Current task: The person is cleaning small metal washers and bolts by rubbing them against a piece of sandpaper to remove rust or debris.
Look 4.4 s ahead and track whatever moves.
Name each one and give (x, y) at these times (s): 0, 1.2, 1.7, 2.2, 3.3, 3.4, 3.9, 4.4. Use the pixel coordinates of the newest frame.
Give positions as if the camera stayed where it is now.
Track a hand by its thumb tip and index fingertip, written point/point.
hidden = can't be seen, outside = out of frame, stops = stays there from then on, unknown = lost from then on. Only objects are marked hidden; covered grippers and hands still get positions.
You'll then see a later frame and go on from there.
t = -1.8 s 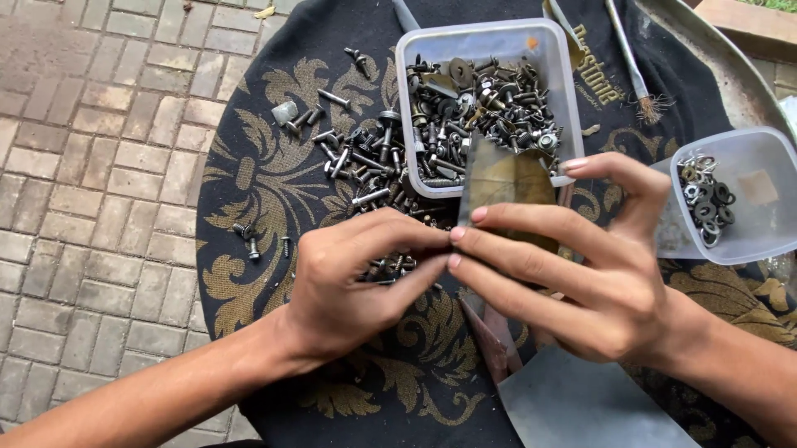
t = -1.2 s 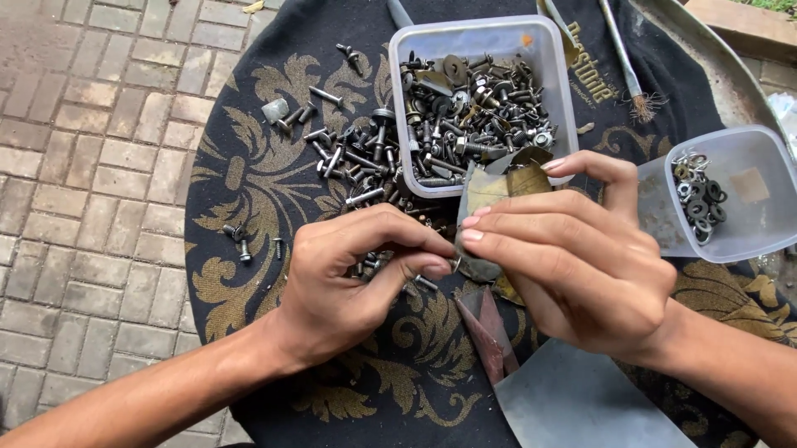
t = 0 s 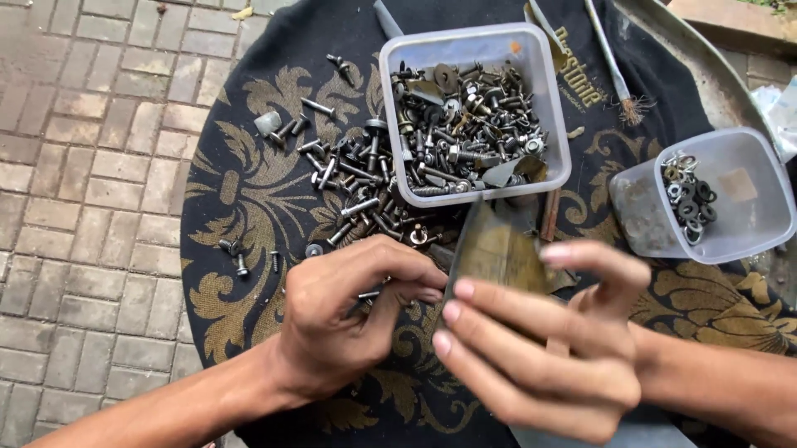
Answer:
small creased gray sandpaper with olive backing: (498, 255) (508, 215) (502, 234) (503, 230) (530, 223) (508, 256) (527, 195) (495, 221)
small metal washer: hidden hidden hidden hidden (457, 289) (457, 283) (453, 254) hidden
left hand: (412, 266)/(437, 278) (426, 271)/(439, 279) (423, 268)/(436, 278) (423, 273)/(438, 282) (423, 276)/(444, 288) (418, 273)/(443, 287) (425, 254)/(439, 261) (389, 247)/(387, 252)
right hand: (462, 318)/(446, 322) (463, 314)/(455, 309) (468, 315)/(452, 307) (480, 319)/(454, 311) (467, 316)/(457, 317) (471, 334)/(454, 330) (496, 265)/(476, 254) (493, 269)/(473, 248)

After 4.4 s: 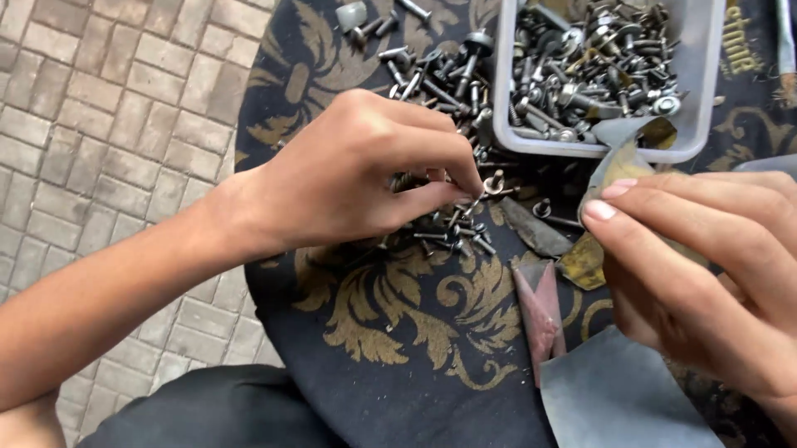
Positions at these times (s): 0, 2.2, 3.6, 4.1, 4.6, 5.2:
small creased gray sandpaper with olive backing: (623, 180) hidden hidden (559, 236) (560, 230) (534, 137)
large gray sandpaper sheet with yellow backing: (623, 401) (581, 330) (567, 190) (739, 223) (713, 305) (776, 302)
worn gray-yellow sandpaper scrap: (583, 261) (583, 261) (583, 261) (583, 261) (583, 261) (617, 230)
left hand: (470, 187)/(468, 192) (484, 295)/(480, 297) (454, 231)/(422, 263) (552, 273)/(506, 219) (554, 266)/(547, 225) (523, 154)/(480, 139)
right hand: (598, 238)/(583, 208) (571, 244)/(581, 189) (607, 199)/(603, 184) (766, 224)/(763, 196) (696, 298)/(709, 280) (541, 390)/(523, 281)

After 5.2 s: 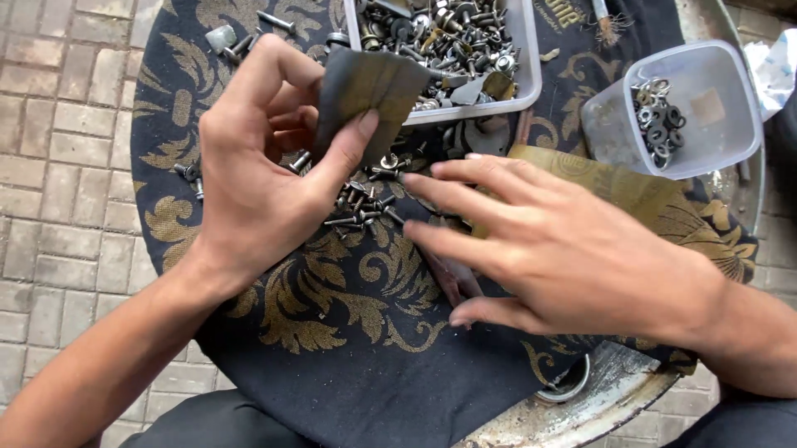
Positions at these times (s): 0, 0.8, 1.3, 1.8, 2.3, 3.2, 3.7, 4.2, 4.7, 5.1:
small creased gray sandpaper with olive backing: (367, 100) (384, 210) (428, 222) (444, 220) (431, 224) (420, 220) (414, 225) (411, 233) (416, 238) (416, 238)
large gray sandpaper sheet with yellow backing: (598, 193) (632, 248) (637, 178) stops
folded pink sandpaper strip: (455, 280) (510, 269) (478, 269) stops
worn gray-yellow sandpaper scrap: (516, 172) (522, 135) (541, 130) (560, 126) stops
left hand: (371, 118)/(321, 109) (388, 229)/(376, 179) (416, 228)/(404, 199) (413, 229)/(397, 184) (387, 286)/(421, 232) (345, 290)/(408, 255) (356, 297)/(393, 262) (358, 295)/(390, 264) (364, 218)/(359, 201) (357, 227)/(348, 202)
right hand: (453, 320)/(417, 230) (497, 282)/(498, 239) (463, 275)/(456, 163) (446, 222)/(492, 205) (448, 214)/(441, 209) (444, 207)/(452, 199) (418, 206)/(421, 205) (405, 205)/(405, 198) (448, 163)/(442, 162) (453, 181)/(441, 153)

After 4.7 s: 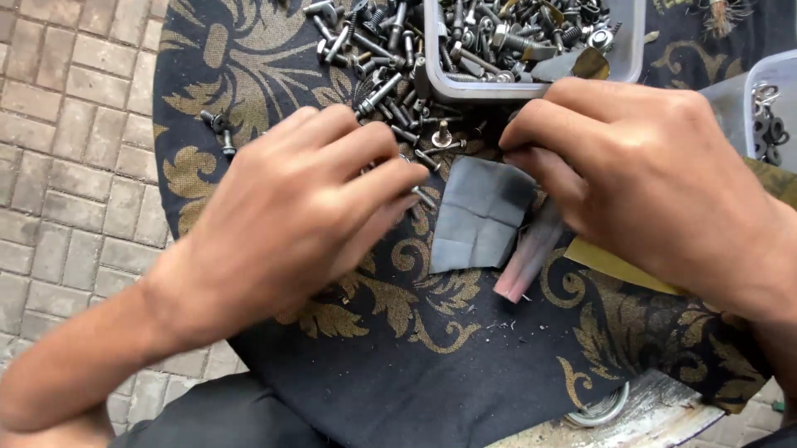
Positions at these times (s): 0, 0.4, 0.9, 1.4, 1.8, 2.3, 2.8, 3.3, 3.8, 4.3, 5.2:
small creased gray sandpaper with olive backing: (479, 214) (479, 214) (479, 214) (479, 214) (479, 214) (479, 214) (477, 226) (471, 230) stops
left hand: (414, 199)/(412, 179) (398, 207)/(395, 178) (411, 196)/(403, 186) (405, 177)/(399, 168) (416, 217)/(410, 211) (438, 222)/(419, 216) (412, 255)/(462, 224) (418, 258)/(454, 200) (409, 227)/(444, 212) (433, 230)/(451, 216) (423, 230)/(445, 214)
right hand: (518, 147)/(512, 145) (518, 169)/(510, 134) (490, 183)/(501, 152) (462, 192)/(476, 172) (446, 238)/(442, 194) (460, 225)/(452, 206) (488, 199)/(504, 192) (480, 195)/(484, 179) (493, 171)/(481, 190) (488, 181)/(503, 177) (487, 189)/(508, 182)

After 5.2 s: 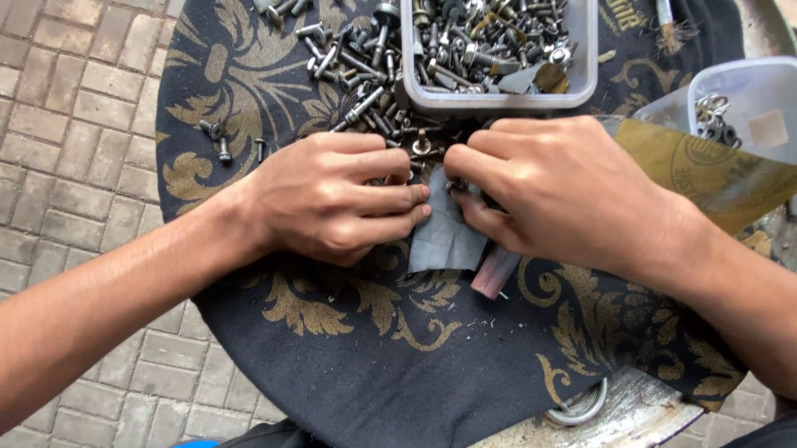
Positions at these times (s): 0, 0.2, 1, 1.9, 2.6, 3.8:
right hand: (462, 191)/(481, 183) (451, 188)/(471, 178) (442, 186)/(449, 175) (445, 181)/(469, 180) (449, 182)/(466, 176) (450, 183)/(462, 170)

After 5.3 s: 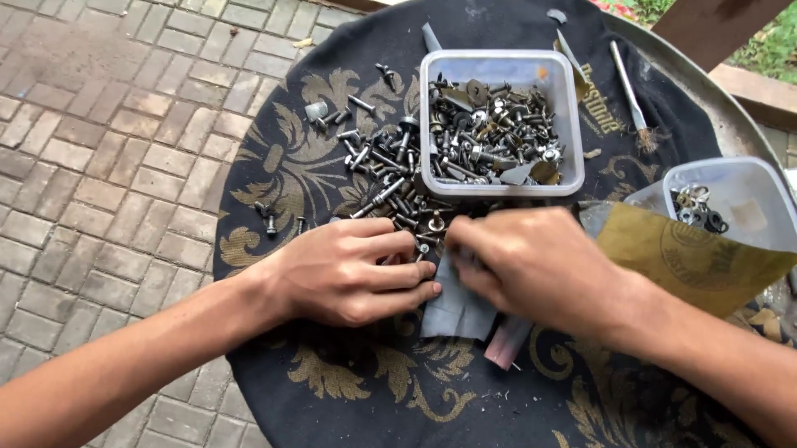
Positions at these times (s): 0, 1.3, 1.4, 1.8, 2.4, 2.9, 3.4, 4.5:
right hand: (457, 253)/(468, 246) (456, 261)/(467, 258) (456, 253)/(473, 250) (452, 267)/(473, 251) (465, 249)/(469, 259) (468, 249)/(475, 254) (477, 254)/(474, 271) (489, 250)/(484, 273)

